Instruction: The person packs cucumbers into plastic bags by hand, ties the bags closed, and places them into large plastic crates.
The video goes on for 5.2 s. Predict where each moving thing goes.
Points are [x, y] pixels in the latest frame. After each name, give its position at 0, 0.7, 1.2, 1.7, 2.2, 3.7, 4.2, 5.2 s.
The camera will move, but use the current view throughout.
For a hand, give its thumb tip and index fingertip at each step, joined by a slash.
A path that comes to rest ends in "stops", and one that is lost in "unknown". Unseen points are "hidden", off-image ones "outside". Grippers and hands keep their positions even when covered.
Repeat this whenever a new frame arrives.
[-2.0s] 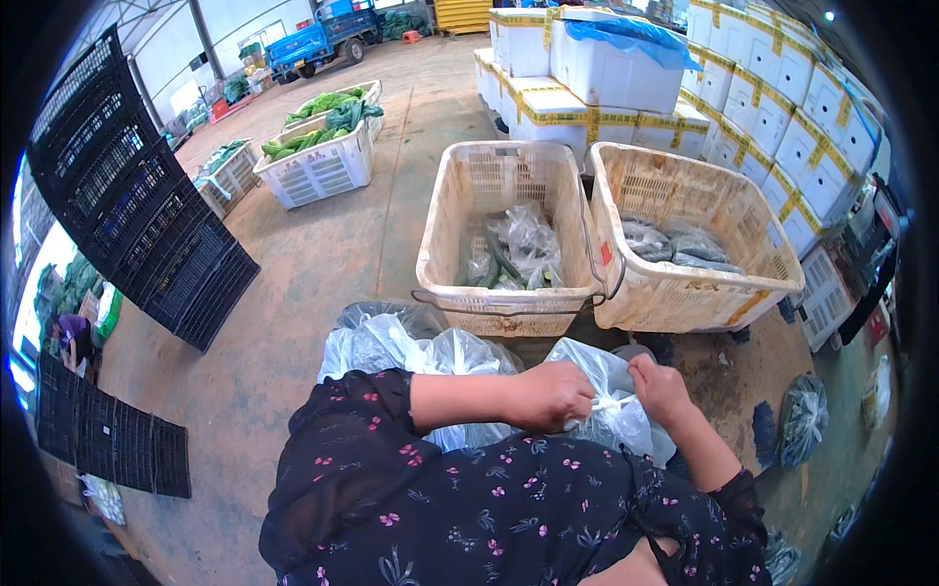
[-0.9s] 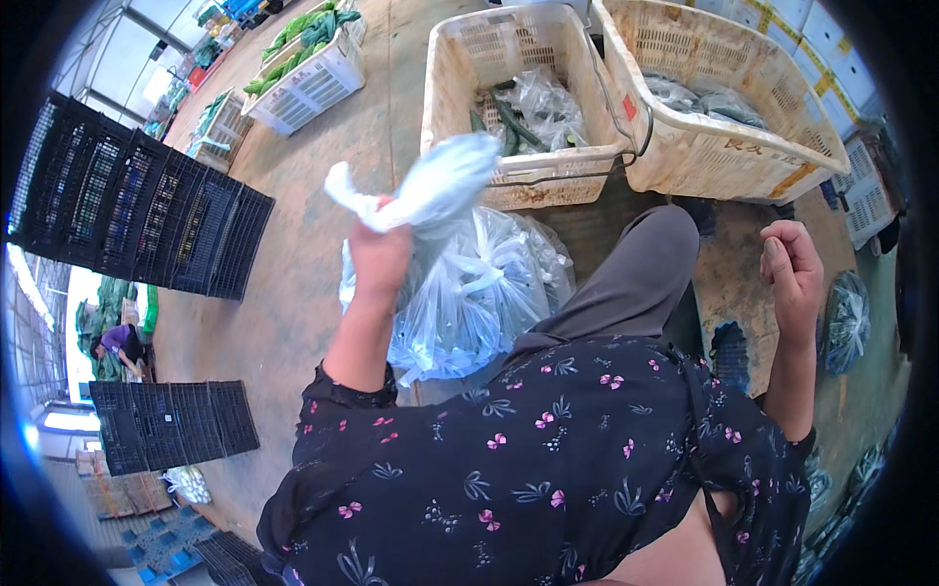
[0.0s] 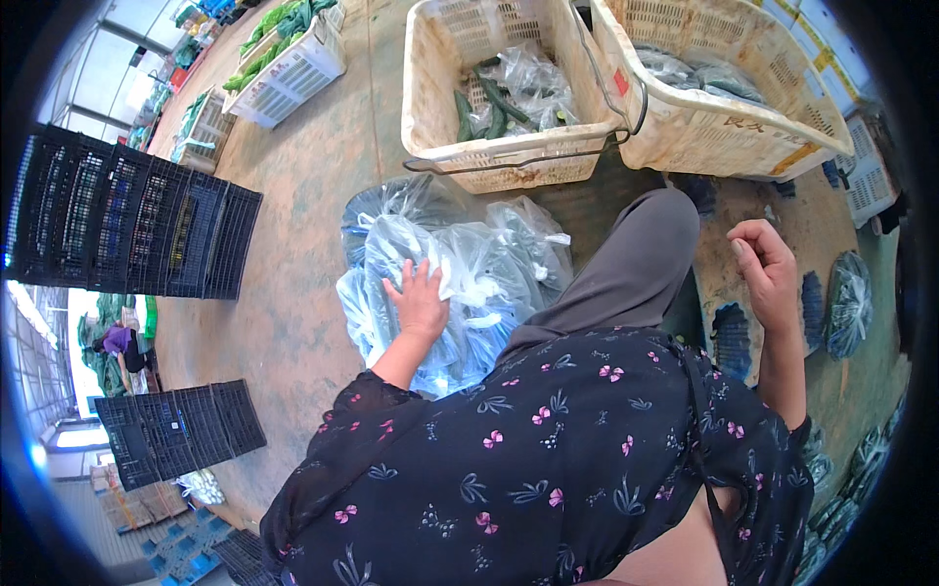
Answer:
clear plastic bag of cucumbers: [408, 267] [423, 251] [462, 233] stops
clear plastic bag of cucumbers: [665, 67] [665, 67] [665, 67] [665, 67] [662, 81] [729, 205] [676, 288] [656, 268]
left hand: [442, 297]/[436, 271] [450, 260]/[437, 229] [460, 216]/[447, 203] [637, 48]/[634, 45] [657, 75]/[658, 71] [728, 161]/[748, 150] [672, 257]/[683, 218] [665, 254]/[666, 235]
right hand: [738, 243]/[736, 239] [741, 266]/[740, 262] [777, 281]/[776, 274] [757, 229]/[756, 221] [718, 315]/[721, 309] [802, 278]/[805, 265] [707, 250]/[715, 245] [691, 242]/[694, 239]

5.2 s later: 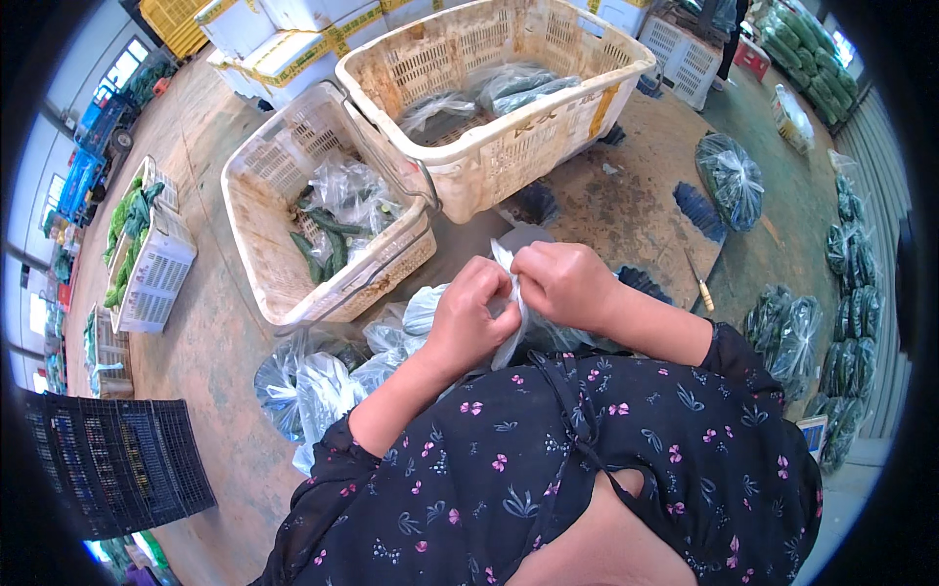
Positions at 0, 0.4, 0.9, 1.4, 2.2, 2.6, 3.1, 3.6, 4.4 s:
clear plastic bag of cucumbers: [506, 322] [515, 321] [521, 314] [520, 313] [542, 279] [553, 332] [501, 334] [555, 315] [538, 291]
left hand: [509, 304]/[498, 291] [492, 298]/[491, 287] [473, 344]/[455, 359] [466, 285]/[466, 271] [333, 142]/[374, 177] [301, 237]/[365, 243] [268, 409]/[307, 273] [292, 332]/[287, 192] [407, 457]/[385, 239]
right hand: [525, 279]/[526, 275] [517, 291]/[517, 282] [532, 239]/[530, 247] [563, 283]/[553, 239] [727, 185]/[698, 181] [822, 192]/[808, 151] [595, 353]/[560, 307] [703, 343]/[684, 230] [680, 329]/[656, 223]

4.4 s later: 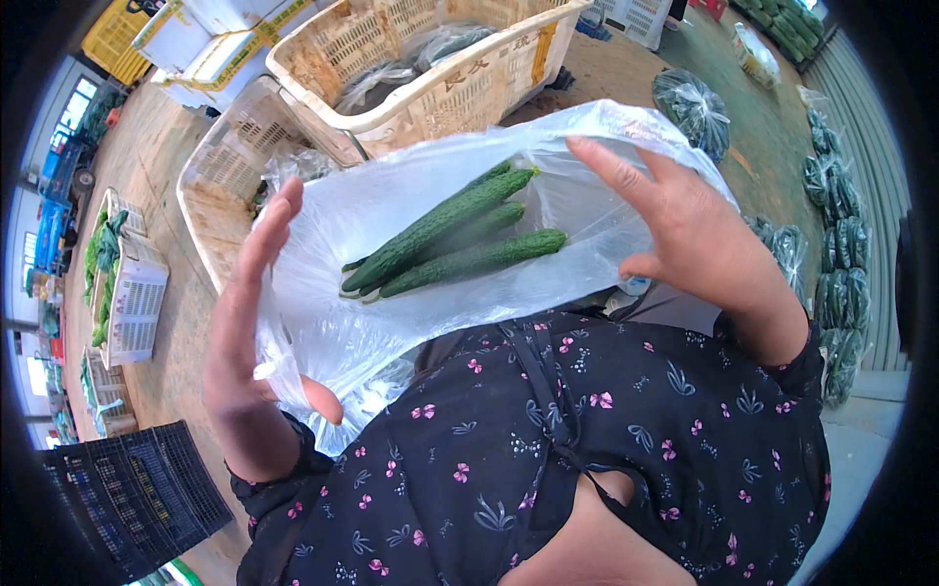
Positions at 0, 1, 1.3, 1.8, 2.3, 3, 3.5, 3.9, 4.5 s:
clear plastic bag of cucumbers: [455, 234] [457, 277] [427, 284] [409, 227] [437, 232] [424, 254] [428, 296] [453, 300] [629, 287]
left hand: [339, 429]/[282, 207] [379, 462]/[300, 257] [373, 452]/[299, 234] [320, 435]/[223, 228] [370, 432]/[313, 239] [368, 464]/[269, 215] [369, 492]/[291, 284] [339, 493]/[279, 361] [203, 484]/[205, 401]
right hand: [640, 262]/[583, 142] [609, 302]/[573, 215] [532, 279]/[513, 247] [547, 189]/[541, 123] [604, 250]/[588, 164] [690, 202]/[675, 106] [761, 200]/[734, 120] [781, 260]/[763, 132] [760, 391]/[796, 347]

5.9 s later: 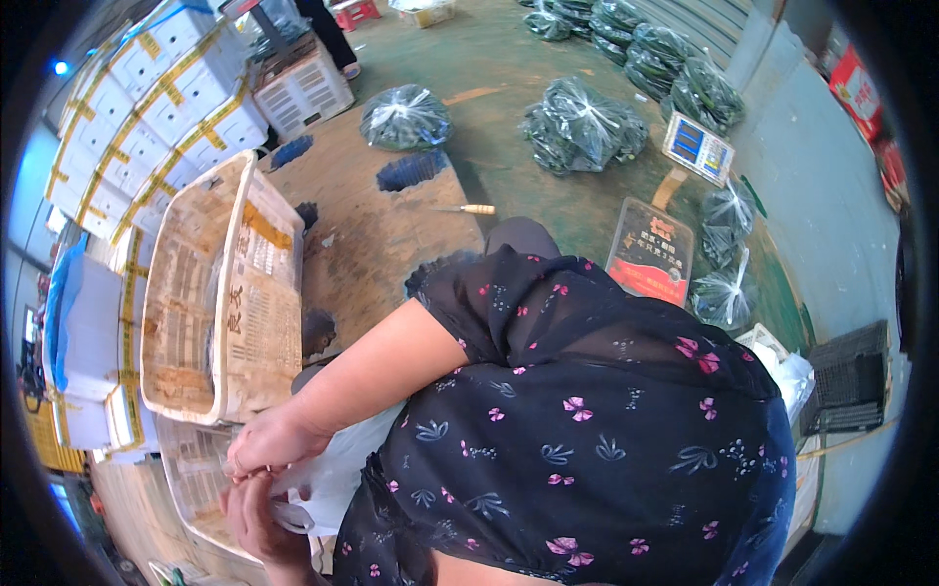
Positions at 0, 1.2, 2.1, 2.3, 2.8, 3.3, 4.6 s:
clear plastic bag of cucumbers: [340, 466] [320, 408] [349, 422] [343, 426] [338, 479] [332, 534] [336, 547]
left hand: [277, 490]/[262, 484] [325, 455]/[319, 444] [329, 465]/[321, 467] [349, 479]/[341, 495] [372, 435]/[360, 419] [340, 560]/[327, 549] [221, 427]/[216, 421]
right hand: [234, 477]/[246, 483] [308, 516]/[268, 499] [287, 446]/[293, 444] [310, 398]/[308, 390] [343, 477]/[331, 470] [281, 406]/[275, 400] [415, 348]/[411, 343]

